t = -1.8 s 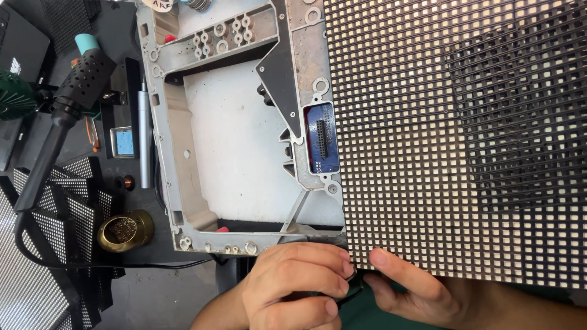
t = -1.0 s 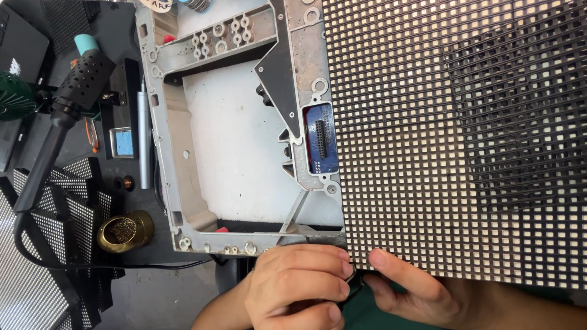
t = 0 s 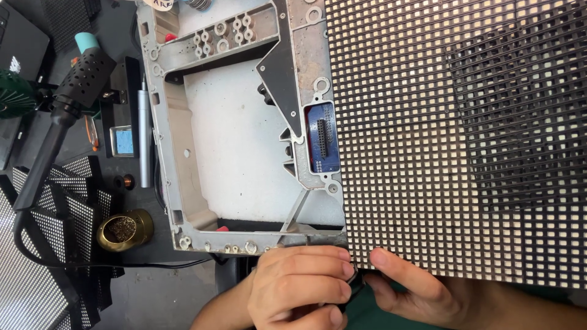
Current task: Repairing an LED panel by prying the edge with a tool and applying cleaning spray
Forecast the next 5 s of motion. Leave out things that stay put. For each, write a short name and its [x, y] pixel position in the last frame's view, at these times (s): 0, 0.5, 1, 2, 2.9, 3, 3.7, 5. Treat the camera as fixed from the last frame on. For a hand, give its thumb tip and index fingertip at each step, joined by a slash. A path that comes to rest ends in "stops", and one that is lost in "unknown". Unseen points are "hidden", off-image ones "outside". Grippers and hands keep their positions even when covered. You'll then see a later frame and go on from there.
black tweezers: [310, 307] [290, 305] outside [295, 304] [217, 283] [218, 281] [248, 274] [229, 281]
left hand: [342, 309]/[342, 290] [338, 316]/[317, 312] [323, 319]/[310, 315] [285, 311]/[300, 293] [244, 285]/[242, 285] [246, 293]/[244, 285] [279, 285]/[266, 277] [255, 289]/[250, 293]
right hand: [377, 276]/[386, 255] [373, 276]/[387, 256] [373, 274]/[385, 263] [428, 256]/[455, 249] [367, 276]/[385, 264] [370, 276]/[389, 264] [373, 278]/[387, 259] [368, 283]/[379, 255]

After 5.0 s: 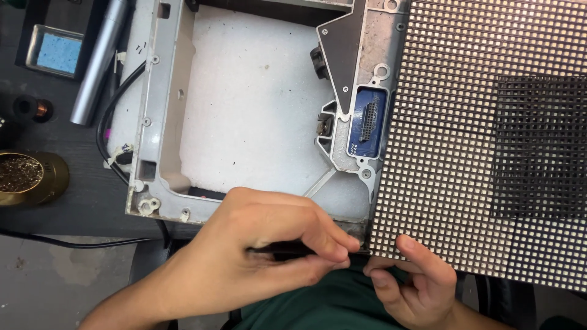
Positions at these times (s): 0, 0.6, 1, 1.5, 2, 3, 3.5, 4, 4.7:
black tweezers: [298, 248] [288, 253] [287, 249] [335, 276] [431, 262] hidden hidden [457, 300] [410, 302]
left hand: [338, 260]/[335, 264] [325, 276]/[322, 269] [330, 264]/[332, 239] [379, 291]/[390, 256] [388, 276]/[399, 264] [399, 273]/[405, 285] [410, 271]/[418, 282] [408, 280]/[401, 280] [372, 269]/[370, 278]

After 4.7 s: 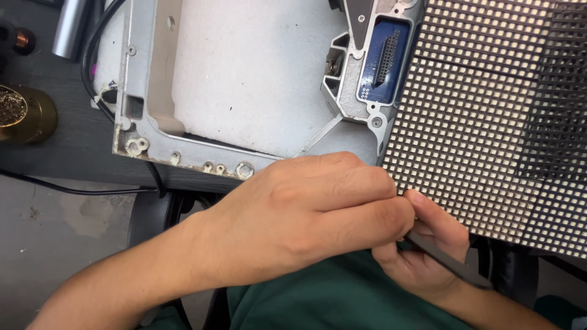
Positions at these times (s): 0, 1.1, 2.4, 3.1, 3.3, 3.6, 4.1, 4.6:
black tweezers: [433, 252] [472, 241] [379, 255] [363, 255] [362, 241] [328, 249] [252, 205] [272, 189]
left hand: [389, 215]/[387, 224] [422, 229]/[414, 220] [357, 212]/[366, 219] [352, 224]/[356, 227] [347, 215]/[354, 225] [334, 212]/[336, 210] [296, 196]/[300, 181] [303, 196]/[298, 183]
right hand: [379, 234]/[416, 197] [366, 287]/[395, 269] [367, 229]/[421, 207] [371, 224]/[419, 206] [371, 236]/[422, 205] [373, 235]/[417, 206] [366, 236]/[417, 209] [374, 231]/[426, 215]

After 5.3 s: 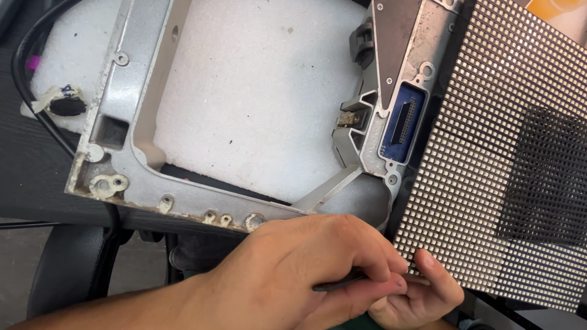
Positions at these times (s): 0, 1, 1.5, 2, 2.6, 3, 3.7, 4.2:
left hand: [389, 288]/[391, 270] [379, 282]/[385, 270] [379, 284]/[384, 268] [383, 282]/[383, 266] [379, 276]/[379, 267] stops
right hand: [373, 289]/[428, 272] [374, 285]/[425, 270] [373, 290]/[424, 269] [371, 288]/[424, 269] [375, 284]/[422, 267] [373, 287]/[423, 268] [403, 274]/[423, 264] [386, 274]/[422, 267]

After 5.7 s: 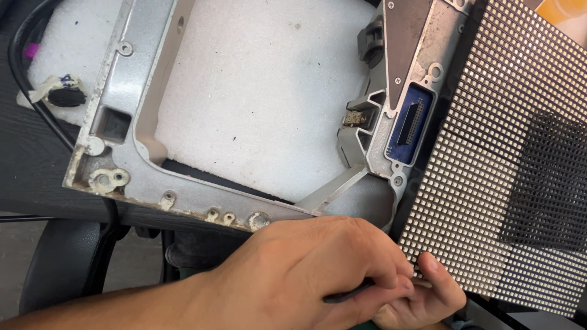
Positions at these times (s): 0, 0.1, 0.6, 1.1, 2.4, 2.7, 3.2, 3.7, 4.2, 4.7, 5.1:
black tweezers: [358, 290] [359, 291] [356, 290] [357, 291] [359, 297] [361, 298] [363, 296] [364, 291] [363, 292] [364, 300] [370, 308]
left hand: [396, 288]/[399, 272] [395, 288]/[400, 272] [394, 288]/[396, 270] [396, 289]/[395, 274] [397, 295]/[403, 279] [399, 295]/[405, 281] [397, 293]/[398, 281] [400, 298]/[400, 288] [401, 299]/[404, 287] [403, 305]/[409, 287] [405, 310]/[415, 292]
right hand: [405, 279]/[427, 268] [409, 279]/[427, 270] [404, 278]/[428, 270] [415, 276]/[426, 266] [395, 280]/[428, 269] [384, 281]/[430, 269] [374, 288]/[429, 271] [370, 280]/[427, 274] [386, 277]/[430, 269] [376, 289]/[432, 270] [387, 285]/[434, 269]

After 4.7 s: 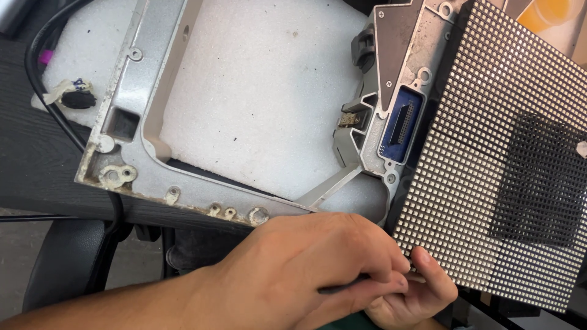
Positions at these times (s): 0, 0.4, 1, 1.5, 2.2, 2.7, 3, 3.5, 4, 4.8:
left hand: [387, 285]/[393, 269] [389, 288]/[399, 273] [391, 294]/[397, 273] [394, 294]/[394, 274] [393, 293]/[393, 274] [392, 298]/[399, 281] stops

